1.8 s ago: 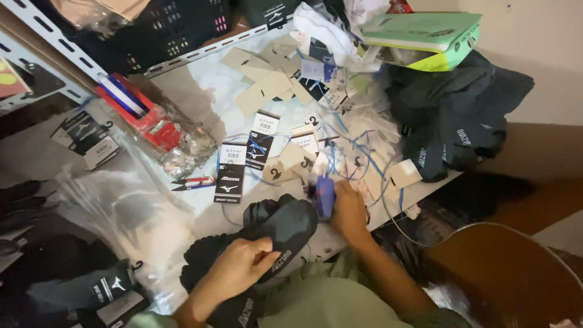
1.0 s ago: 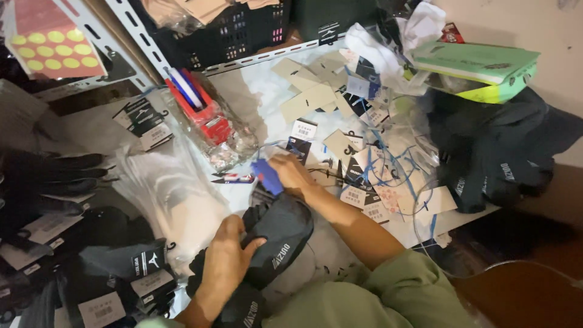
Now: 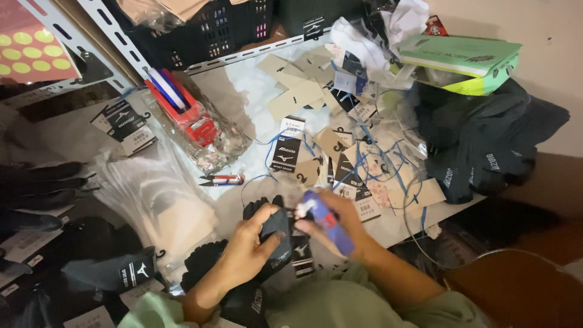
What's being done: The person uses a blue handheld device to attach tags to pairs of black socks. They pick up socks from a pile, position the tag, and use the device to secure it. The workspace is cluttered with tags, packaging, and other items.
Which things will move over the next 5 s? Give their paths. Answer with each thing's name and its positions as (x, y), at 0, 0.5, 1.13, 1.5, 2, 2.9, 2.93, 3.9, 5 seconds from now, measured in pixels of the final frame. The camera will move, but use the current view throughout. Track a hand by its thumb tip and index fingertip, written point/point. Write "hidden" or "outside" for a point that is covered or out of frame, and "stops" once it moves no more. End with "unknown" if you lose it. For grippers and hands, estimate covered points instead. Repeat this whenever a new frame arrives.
blue tagging gun: (326, 221) (318, 222) (334, 212) (304, 242) (299, 228) (352, 213) (366, 204) (313, 168) (332, 160)
pair of black socks: (276, 241) (280, 251) (278, 248) (262, 238) (269, 232) (272, 225) (269, 228) (276, 270) (276, 270)
pair of black socks: hidden hidden hidden hidden hidden (291, 218) (291, 218) (279, 232) (280, 235)
black Mizuno sock tag: (300, 239) (284, 243) (284, 235) (264, 213) (274, 203) (263, 209) (263, 217) (243, 300) (243, 300)
left hand: (281, 235)/(281, 217) (279, 239)/(274, 217) (269, 233)/(267, 229) (250, 218)/(244, 217) (264, 232)/(259, 214) (244, 227)/(232, 205) (238, 227)/(234, 207) (254, 236)/(250, 233) (260, 249)/(254, 241)
right hand: (298, 225)/(297, 209) (296, 238)/(303, 210) (309, 213)/(309, 215) (286, 247)/(299, 242) (281, 236)/(297, 237) (335, 222)/(337, 230) (346, 211)/(344, 217) (319, 172)/(320, 151) (330, 163)/(330, 151)

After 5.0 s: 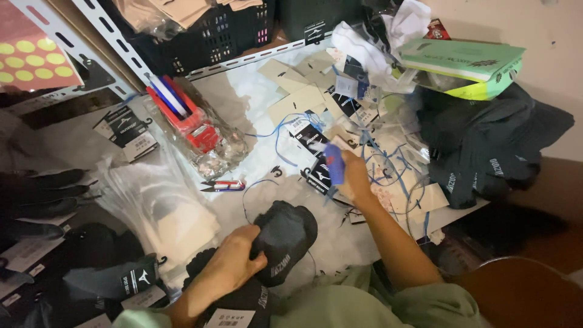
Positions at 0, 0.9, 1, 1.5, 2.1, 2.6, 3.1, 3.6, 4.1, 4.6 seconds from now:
blue tagging gun: (334, 164) (379, 173) (384, 176) (333, 233) (343, 216) (315, 235) (313, 229) (318, 228) (376, 119) (353, 76)
pair of black socks: (282, 241) (296, 281) (299, 267) (287, 248) (293, 239) (281, 233) (282, 231) (287, 228) (247, 277) hidden
pair of black socks: hidden hidden hidden hidden hidden hidden hidden hidden (287, 210) (290, 227)
black Mizuno sock tag: (321, 175) (345, 180) (343, 181) (295, 230) (300, 225) (279, 209) (289, 203) (289, 205) (232, 291) hidden
left hand: (263, 254)/(257, 246) (279, 280)/(306, 249) (287, 271)/(305, 251) (284, 224)/(295, 217) (287, 225)/(285, 222) (268, 212)/(264, 224) (283, 235)/(278, 210) (288, 231)/(292, 208) (257, 224)/(283, 242) (279, 241)/(265, 223)
right hand: (333, 167)/(333, 155) (355, 171)/(358, 164) (355, 174)/(358, 166) (302, 242)/(301, 208) (316, 210)/(327, 199) (299, 239)/(310, 234) (296, 234)/(312, 236) (304, 225)/(305, 244) (358, 126)/(367, 128) (356, 85)/(356, 79)

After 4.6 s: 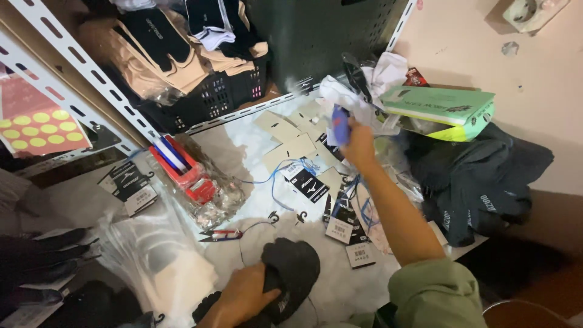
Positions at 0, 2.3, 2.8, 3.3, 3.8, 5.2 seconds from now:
blue tagging gun: (341, 125) (305, 90) (304, 89) (334, 113) (302, 244) (299, 236)
pair of black socks: (290, 275) hidden hidden hidden (250, 274) (271, 275)
black Mizuno sock tag: hidden (322, 119) (322, 119) (280, 121) (261, 239) (276, 253)
right hand: (344, 133)/(344, 127) (298, 87)/(294, 83) (304, 81)/(307, 82) (305, 127)/(313, 114) (276, 253)/(281, 240) (271, 256)/(285, 231)

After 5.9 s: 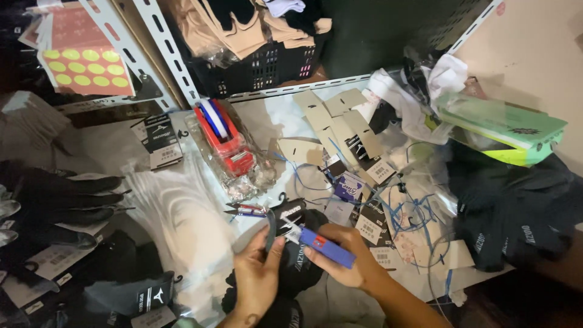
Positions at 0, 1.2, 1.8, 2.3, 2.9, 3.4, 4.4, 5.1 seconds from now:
blue tagging gun: (323, 246) (321, 249) (328, 250) (328, 254) (353, 243) (339, 219) (326, 153) (321, 179)
pair of black socks: (290, 255) (284, 247) (294, 252) (293, 255) (304, 261) (308, 271) (306, 294) (306, 294)
pair of black socks: hidden hidden hidden hidden hidden hidden (308, 242) (330, 249)
black Mizuno sock tag: (290, 221) (284, 227) (293, 228) (284, 232) (300, 236) (315, 261) (288, 314) (288, 314)
black Mizuno sock tag: (300, 152) (300, 152) (300, 152) (300, 152) (300, 152) (300, 152) hidden (313, 182)
left hand: (281, 239)/(277, 222) (280, 245)/(275, 233) (286, 246)/(286, 237) (293, 252)/(295, 236) (289, 240)/(284, 220) (301, 264)/(289, 219) (297, 247)/(286, 231) (318, 265)/(321, 221)
right hand: (304, 249)/(320, 256) (300, 245)/(316, 256) (306, 250)/(320, 258) (312, 253)/(313, 273) (341, 245)/(346, 257) (317, 227)/(321, 224) (323, 162)/(327, 142) (324, 182)/(322, 171)

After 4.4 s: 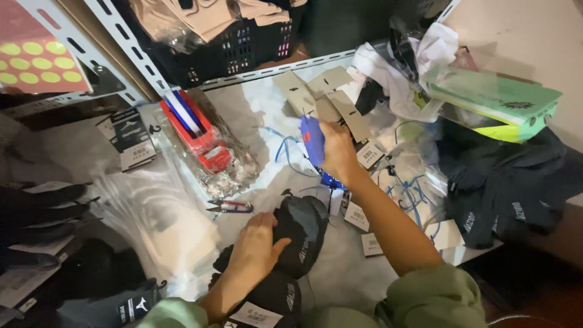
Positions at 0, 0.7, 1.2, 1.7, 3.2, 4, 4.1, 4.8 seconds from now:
blue tagging gun: (312, 140) (309, 167) (372, 253) (368, 231) (336, 256) (336, 243) (338, 243) (341, 249)
pair of black socks: (299, 235) (316, 241) (312, 245) (312, 241) (291, 240) (291, 245) (294, 244) (290, 253)
black Mizuno sock tag: hidden (300, 171) (334, 251) (322, 243) (295, 222) (295, 221) (295, 220) (286, 218)
left hand: (288, 241)/(276, 225) (309, 262)/(309, 217) (322, 243)/(325, 234) (314, 241)/(312, 221) (310, 246)/(311, 237) (302, 245)/(303, 221) (300, 244)/(293, 215) (285, 228)/(284, 221)
right hand: (310, 150)/(312, 129) (313, 171)/(309, 159) (335, 255)/(333, 237) (332, 243)/(337, 221) (315, 263)/(324, 259) (321, 243)/(323, 262) (323, 244)/(327, 264) (322, 251)/(332, 263)

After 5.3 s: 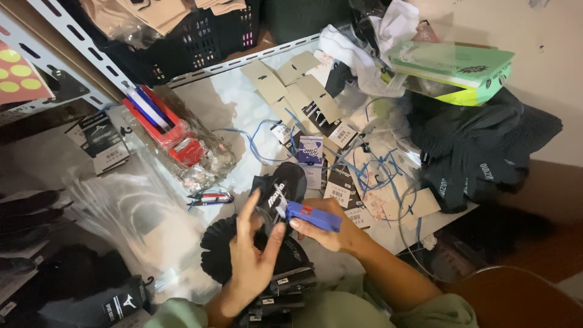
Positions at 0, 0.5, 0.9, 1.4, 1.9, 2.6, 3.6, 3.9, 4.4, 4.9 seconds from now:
blue tagging gun: (312, 216) (308, 219) (359, 200) (321, 204) (333, 209) (336, 103) (333, 157) (364, 158) (323, 220) (324, 203)
pair of black socks: (271, 228) (275, 231) (263, 221) (285, 245) (289, 251) (286, 256) hidden hidden hidden hidden
pair of black socks: (291, 179) (291, 179) (291, 179) (291, 179) (291, 179) (288, 186) (258, 222) (260, 225) (272, 246) (280, 248)
black Mizuno sock tag: (273, 198) (273, 199) (260, 207) (293, 225) (300, 232) (313, 259) hidden hidden hidden hidden
black Mizuno sock tag: hidden hidden hidden hidden hidden hidden hidden (345, 156) (290, 231) (289, 224)
black Mizuno sock tag: (328, 123) (328, 123) (328, 123) (328, 123) (328, 123) (318, 115) (328, 122) (333, 127) stops
left hand: (279, 226)/(262, 196) (278, 222)/(280, 203) (262, 214)/(243, 189) (283, 233)/(278, 227) (288, 233)/(286, 225) (274, 194)/(264, 184) (239, 204)/(228, 212) (249, 205)/(242, 174) (271, 222)/(263, 213) (278, 224)/(264, 196)
right hand: (291, 226)/(302, 234) (300, 213)/(297, 235) (335, 209)/(341, 216) (295, 215)/(295, 202) (300, 216)/(300, 212) (333, 114)/(340, 101) (335, 156)/(333, 148) (338, 157)/(345, 152) (288, 235)/(286, 194) (290, 221)/(301, 195)

